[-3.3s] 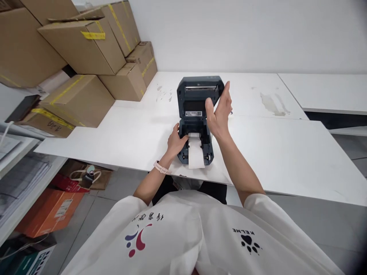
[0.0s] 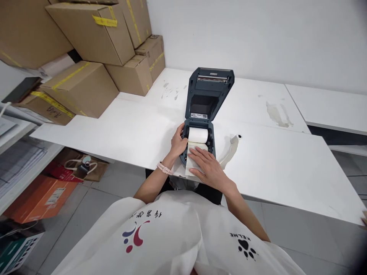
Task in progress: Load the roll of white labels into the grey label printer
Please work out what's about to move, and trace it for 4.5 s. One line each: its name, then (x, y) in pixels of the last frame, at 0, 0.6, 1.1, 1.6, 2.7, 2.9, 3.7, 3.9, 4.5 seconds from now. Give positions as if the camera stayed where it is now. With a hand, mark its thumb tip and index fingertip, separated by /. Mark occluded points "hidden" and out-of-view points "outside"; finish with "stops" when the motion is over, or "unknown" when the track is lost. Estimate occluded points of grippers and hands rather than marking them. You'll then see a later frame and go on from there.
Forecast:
grey label printer with hinged lid: (200, 121) (200, 120) (202, 135) (200, 141) (200, 141) (200, 141) (204, 136) (204, 131) (201, 119)
left hand: (186, 140)/(185, 122) (195, 156)/(181, 139) (172, 144)/(175, 137) (191, 148)/(187, 138) (194, 173)/(187, 181) (185, 162)/(181, 171) (180, 142)/(183, 128) (185, 130)/(182, 115) (186, 140)/(184, 122)
right hand: (190, 169)/(186, 155) (231, 113)/(232, 98) (236, 128)/(219, 120) (210, 151)/(213, 139) (204, 148)/(218, 134) (201, 146)/(217, 131) (228, 140)/(225, 123) (230, 126)/(229, 108) (195, 138)/(190, 126)

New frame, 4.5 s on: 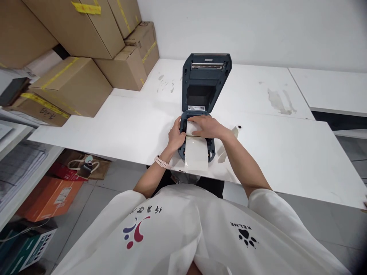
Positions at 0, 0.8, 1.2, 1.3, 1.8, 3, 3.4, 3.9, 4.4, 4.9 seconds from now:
grey label printer with hinged lid: (198, 112) (198, 111) (198, 112) (197, 111) (198, 112) (198, 111) (198, 111) (198, 112) (199, 130) (198, 136)
large roll of white labels: (195, 128) (240, 112) (231, 114) stops
small, nearly empty label roll: (237, 130) (237, 130) (237, 130) (237, 130) (233, 131) (194, 135) stops
left hand: (184, 135)/(181, 116) (184, 135)/(180, 117) (184, 135)/(180, 117) (184, 135)/(180, 117) (184, 135)/(181, 118) (187, 134)/(183, 119) (189, 133)/(183, 119) (195, 158)/(179, 139) (171, 141)/(171, 134) (194, 142)/(181, 129)
right hand: (193, 132)/(187, 120) (235, 121)/(233, 101) (227, 119)/(230, 103) (237, 119)/(238, 105) (228, 136)/(218, 127) (189, 160)/(185, 148) (191, 161)/(186, 149) (224, 116)/(226, 96) (220, 126)/(211, 117) (207, 146)/(206, 137)

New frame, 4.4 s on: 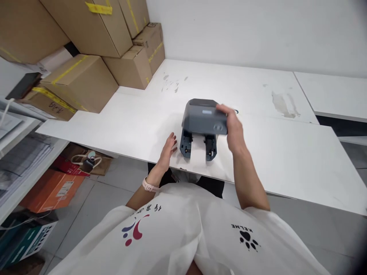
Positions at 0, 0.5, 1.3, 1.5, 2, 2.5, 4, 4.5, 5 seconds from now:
grey label printer with hinged lid: (201, 128) (201, 134) (200, 133) (200, 132) (202, 128) (202, 113) (202, 112) (201, 112) (202, 109)
large roll of white labels: (233, 115) (233, 115) (233, 115) (233, 115) (233, 115) (233, 115) (233, 115) (234, 116) (217, 121)
small, nearly empty label roll: (198, 133) (198, 133) (198, 133) (198, 133) (198, 133) (198, 133) (237, 136) (234, 134) (234, 134)
left hand: (173, 138)/(174, 132) (197, 139)/(184, 126) (201, 163)/(197, 171) (199, 163)/(196, 172) (178, 139)/(179, 133) (192, 132)/(185, 118) (186, 132)/(178, 115) stops
right hand: (222, 124)/(214, 115) (209, 144)/(208, 135) (203, 147)/(200, 140) (202, 146)/(199, 142) (225, 147)/(228, 128) (229, 85)/(239, 64) (236, 140)/(234, 131) (232, 124)/(236, 111) unknown

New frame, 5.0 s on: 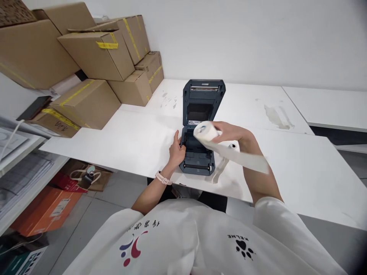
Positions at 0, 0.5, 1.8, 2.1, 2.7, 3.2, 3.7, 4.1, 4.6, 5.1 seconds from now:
grey label printer with hinged lid: (199, 125) (198, 126) (197, 126) (198, 126) (198, 148) stops
large roll of white labels: (213, 136) (195, 142) stops
left hand: (183, 147)/(178, 130) (184, 147)/(180, 131) (195, 156)/(182, 143) (194, 157)/(182, 143) (172, 147)/(175, 143) (189, 154)/(185, 146) (191, 158)/(183, 147) (181, 167)/(178, 167) (193, 177)/(189, 186) (178, 160)/(179, 151)

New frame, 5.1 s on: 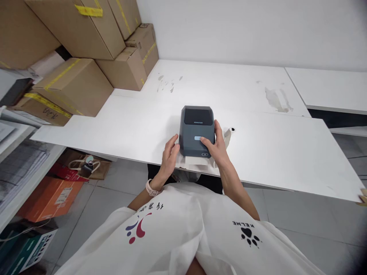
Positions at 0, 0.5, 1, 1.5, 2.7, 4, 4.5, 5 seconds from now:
grey label printer with hinged lid: (197, 132) (197, 133) (199, 121) (198, 110) stops
large roll of white labels: (195, 127) (195, 127) (195, 127) (195, 127) (225, 116) stops
small, nearly empty label roll: (230, 132) (230, 132) (230, 132) (230, 132) (230, 132) (195, 131) stops
left hand: (178, 143)/(179, 135) (180, 146)/(180, 134) (179, 118)/(173, 105) (184, 131)/(183, 121) (182, 132)/(182, 121) (186, 131)/(183, 120) (189, 130)/(182, 120) (190, 131)/(182, 120)
right hand: (202, 137)/(215, 119) (220, 139)/(217, 128) (229, 111)/(230, 92) (193, 115)/(192, 104) (229, 122)/(228, 112) (192, 169)/(185, 143) (200, 156)/(189, 150) (199, 156)/(189, 153)

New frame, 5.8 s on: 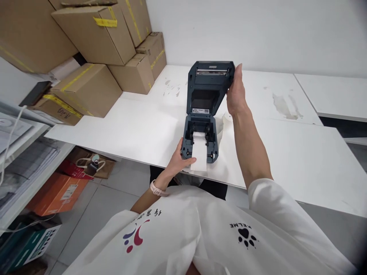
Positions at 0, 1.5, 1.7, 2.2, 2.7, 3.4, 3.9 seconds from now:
grey label printer with hinged lid: (202, 115) (201, 135) (201, 135) (203, 133) (203, 114) stops
small, nearly empty label roll: (199, 136) (199, 136) (199, 136) (199, 136) (199, 136) (200, 138) (242, 136)
left hand: (196, 157)/(183, 137) (201, 171)/(196, 178) (188, 162)/(183, 171) (178, 137)/(184, 128) (195, 133)/(188, 119) (188, 135)/(184, 118) (188, 136)/(185, 118)
right hand: (226, 79)/(212, 67) (206, 142)/(215, 126) (204, 142)/(212, 126) (226, 143)/(225, 129) (218, 96)/(232, 75) (199, 142)/(191, 137) (240, 140)/(238, 134)

